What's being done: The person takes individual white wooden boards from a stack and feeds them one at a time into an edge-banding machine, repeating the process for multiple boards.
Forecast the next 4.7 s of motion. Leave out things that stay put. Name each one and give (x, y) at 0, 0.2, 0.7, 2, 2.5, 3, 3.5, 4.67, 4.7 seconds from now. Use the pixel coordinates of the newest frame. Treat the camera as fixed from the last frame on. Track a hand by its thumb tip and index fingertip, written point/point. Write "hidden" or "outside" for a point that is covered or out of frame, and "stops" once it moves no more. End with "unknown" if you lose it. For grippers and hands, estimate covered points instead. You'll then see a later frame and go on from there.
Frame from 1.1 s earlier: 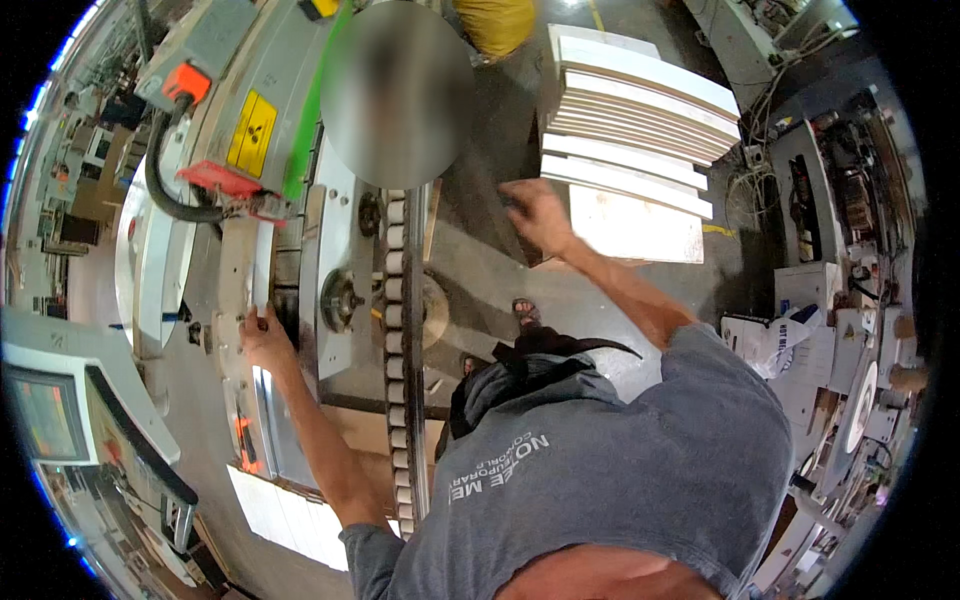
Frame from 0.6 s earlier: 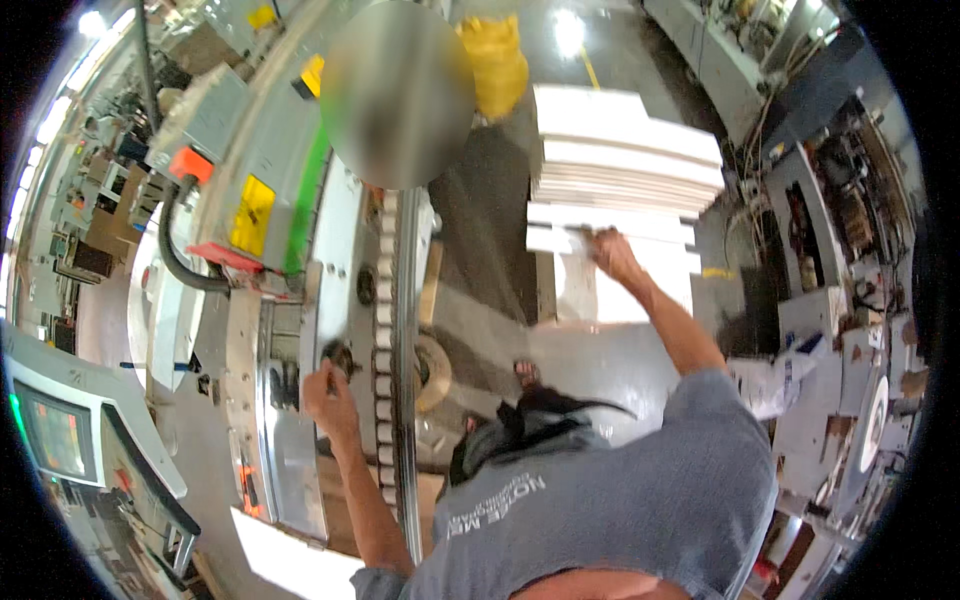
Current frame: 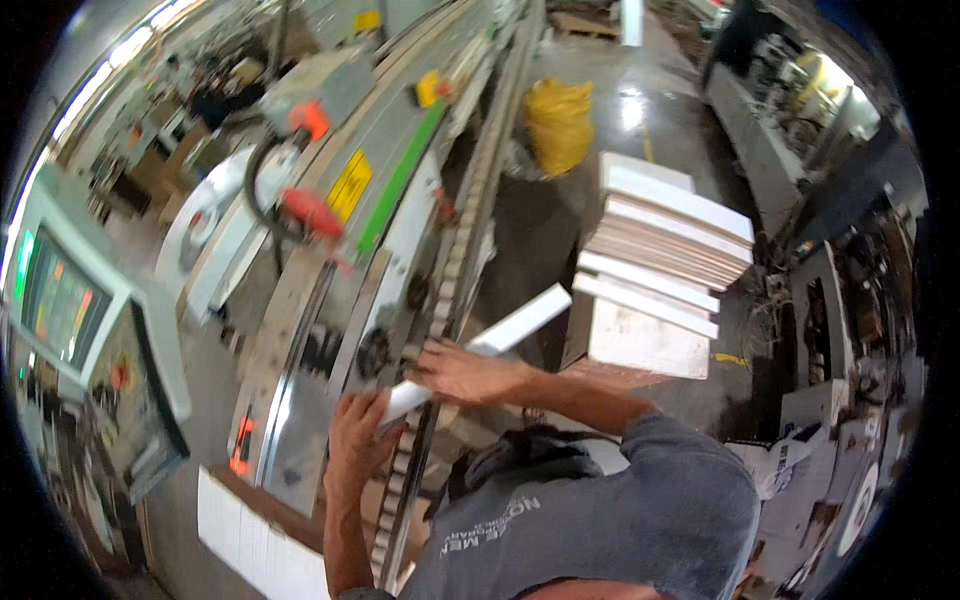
narrow white board: (477, 349) (369, 377) (285, 405) (278, 389) (286, 351) (309, 318) (310, 299) hidden hidden
narrow white board: (646, 304) (646, 304) (646, 304) (646, 304) (646, 304) (646, 304) (643, 301) (302, 401) (300, 403)
left hand: (396, 426)/(388, 395) (337, 469)/(322, 448) (296, 474)/(285, 470) (277, 476)/(272, 473) (285, 434)/(280, 429) (288, 393)/(284, 386) (294, 333)/(286, 326) (308, 486)/(289, 473) (306, 486)/(287, 473)
right hand: (436, 397)/(412, 374) (361, 431)/(335, 418) (315, 418)/(311, 388) (297, 416)/(298, 380) (304, 363)/(312, 331) (421, 337)/(410, 319) (614, 308)/(621, 282) (336, 424)/(321, 403) (333, 422)/(320, 400)

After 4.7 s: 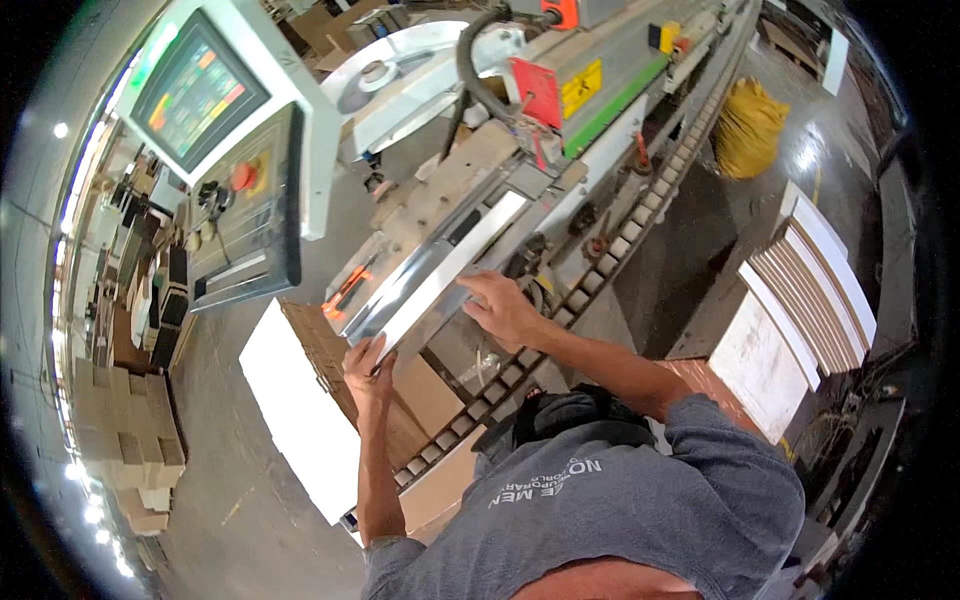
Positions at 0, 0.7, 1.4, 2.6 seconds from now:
narrow white board: (446, 274) (418, 261) (429, 249) (528, 173)
left hand: (393, 358)/(382, 338) (362, 342)/(357, 333) (367, 334)/(366, 327) (482, 221)/(479, 209)
right hand: (463, 307)/(459, 280) (425, 287)/(437, 256) (426, 280)/(444, 244) (748, 317)/(759, 297)

